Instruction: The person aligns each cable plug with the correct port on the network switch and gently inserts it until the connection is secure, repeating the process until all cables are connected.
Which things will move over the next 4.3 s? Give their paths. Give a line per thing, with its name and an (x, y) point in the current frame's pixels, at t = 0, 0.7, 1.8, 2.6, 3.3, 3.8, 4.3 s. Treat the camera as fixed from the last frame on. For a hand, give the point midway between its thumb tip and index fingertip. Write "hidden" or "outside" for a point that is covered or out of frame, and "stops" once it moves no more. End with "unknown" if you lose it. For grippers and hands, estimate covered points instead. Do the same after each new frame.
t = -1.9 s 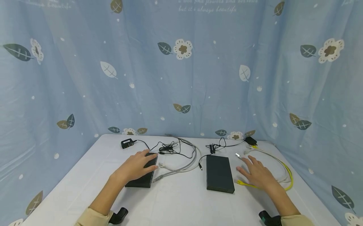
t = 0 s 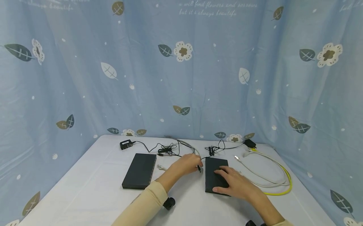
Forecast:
black power adapter cable: (213, 150) (213, 150) (208, 152) stops
left hand: (199, 170) (200, 172) (198, 176) (200, 181) stops

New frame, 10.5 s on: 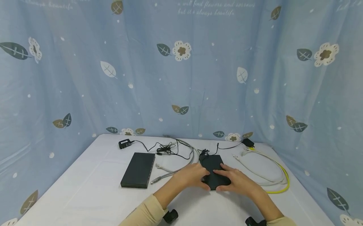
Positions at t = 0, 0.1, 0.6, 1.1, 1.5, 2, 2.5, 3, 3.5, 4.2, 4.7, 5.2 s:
left hand: (209, 185) (209, 185) (209, 185) (207, 183) (217, 182) (222, 182) (220, 179) (215, 178) (213, 180) (210, 182) (210, 180) (210, 179)
right hand: (215, 181) (215, 181) (218, 176) (236, 170) (239, 172) (246, 171) (248, 173) (247, 173) (247, 172) (246, 169) (246, 169) (243, 165)

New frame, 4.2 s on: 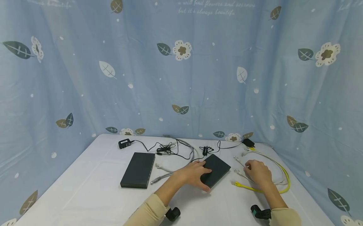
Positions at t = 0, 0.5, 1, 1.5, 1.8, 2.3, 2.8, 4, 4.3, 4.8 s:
right hand: (246, 170) (246, 169) (243, 166) (240, 163) (241, 166) (240, 173) (239, 177) stops

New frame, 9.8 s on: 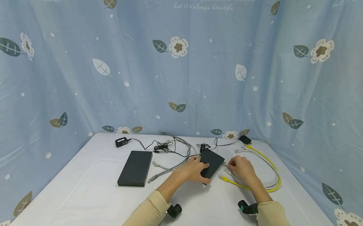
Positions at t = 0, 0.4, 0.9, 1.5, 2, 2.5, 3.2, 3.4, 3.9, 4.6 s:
light gray Ethernet cable: (271, 185) (271, 185) (271, 185) (272, 183) (272, 182) stops
right hand: (229, 169) (229, 169) (231, 170) (233, 178) (233, 177) (232, 175) (231, 176) (231, 176) stops

